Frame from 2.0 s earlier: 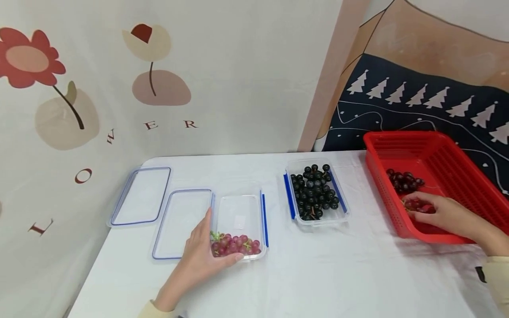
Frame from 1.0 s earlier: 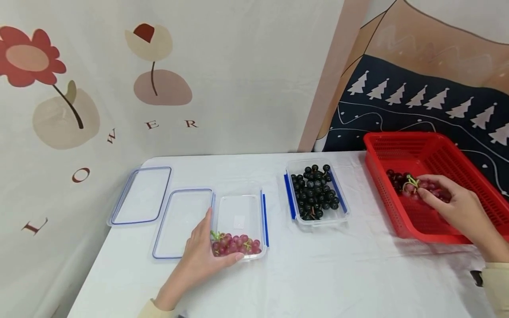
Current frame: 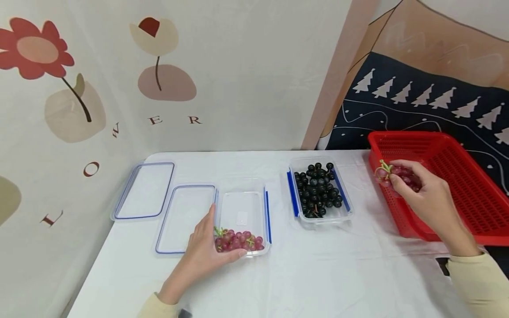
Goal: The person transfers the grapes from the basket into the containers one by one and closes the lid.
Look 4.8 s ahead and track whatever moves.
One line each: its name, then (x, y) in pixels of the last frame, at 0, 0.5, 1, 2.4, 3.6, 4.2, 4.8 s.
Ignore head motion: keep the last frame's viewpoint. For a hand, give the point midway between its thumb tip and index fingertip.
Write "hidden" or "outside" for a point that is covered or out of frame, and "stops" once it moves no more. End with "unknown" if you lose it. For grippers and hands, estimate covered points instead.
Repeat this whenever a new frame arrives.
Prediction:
bunch of pink-red grapes: (398, 178) (369, 179) (338, 183) (264, 198) (232, 208) (229, 215) (230, 220)
right hand: (387, 172) (357, 172) (325, 176) (249, 194) (217, 205) (215, 213) (216, 216)

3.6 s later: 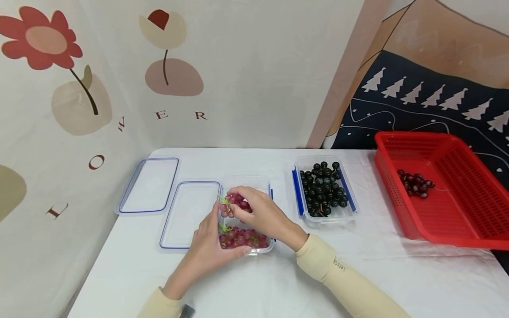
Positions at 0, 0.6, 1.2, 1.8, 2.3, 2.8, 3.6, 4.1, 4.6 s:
bunch of pink-red grapes: (237, 205) (234, 212) (234, 217) (243, 218) stops
right hand: (222, 201) (219, 209) (220, 212) (241, 208) (246, 218) (248, 214) (279, 198) (304, 195) (329, 189)

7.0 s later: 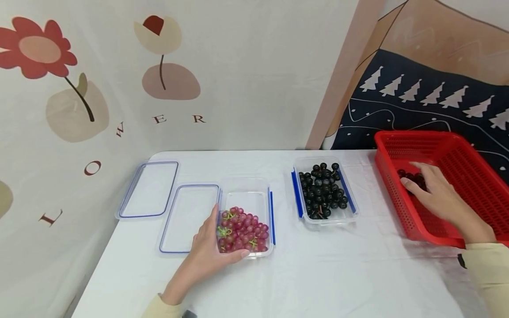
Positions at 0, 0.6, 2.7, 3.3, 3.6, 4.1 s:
bunch of dark purple grapes: (414, 180) (411, 183) (417, 189) (420, 183) (424, 178) (422, 172)
right hand: (402, 172) (400, 181) (413, 192) (422, 183) (427, 178) (426, 172)

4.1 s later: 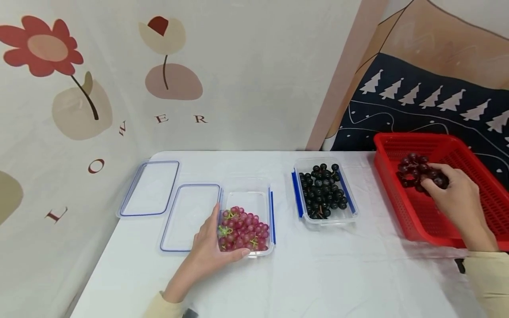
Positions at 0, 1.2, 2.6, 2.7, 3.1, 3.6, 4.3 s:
bunch of dark purple grapes: (421, 172) (370, 165) (293, 181) (288, 182) (272, 186) (253, 191) (237, 195)
right hand: (424, 174) (371, 163) (292, 178) (286, 179) (270, 183) (251, 188) (235, 192)

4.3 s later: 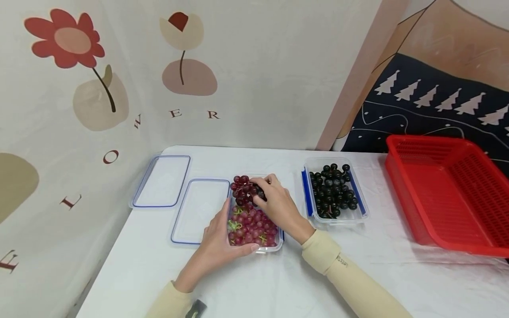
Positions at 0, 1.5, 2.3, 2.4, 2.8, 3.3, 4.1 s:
right hand: (245, 188) (237, 197) (252, 200) (252, 202) (256, 209) (259, 214) (262, 214)

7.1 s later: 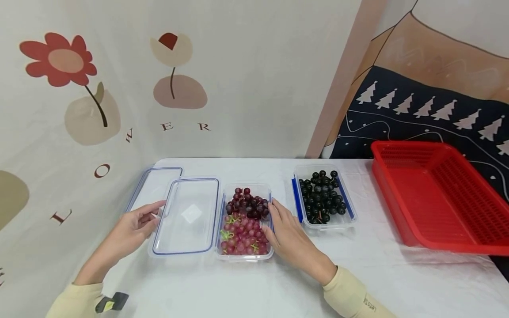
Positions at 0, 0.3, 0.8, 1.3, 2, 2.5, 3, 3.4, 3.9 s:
clear lid with blue rim: (188, 216) (197, 213) (212, 214) (225, 215) (238, 210) (245, 189) (245, 194) (243, 204) (243, 215)
left hand: (155, 213) (166, 211) (181, 209) (193, 208) (204, 202) (209, 200) (208, 197) (209, 200) (214, 214)
right hand: (260, 215) (260, 213) (256, 209) (252, 208) (258, 205) (269, 197) (273, 200) (266, 205) (258, 220)

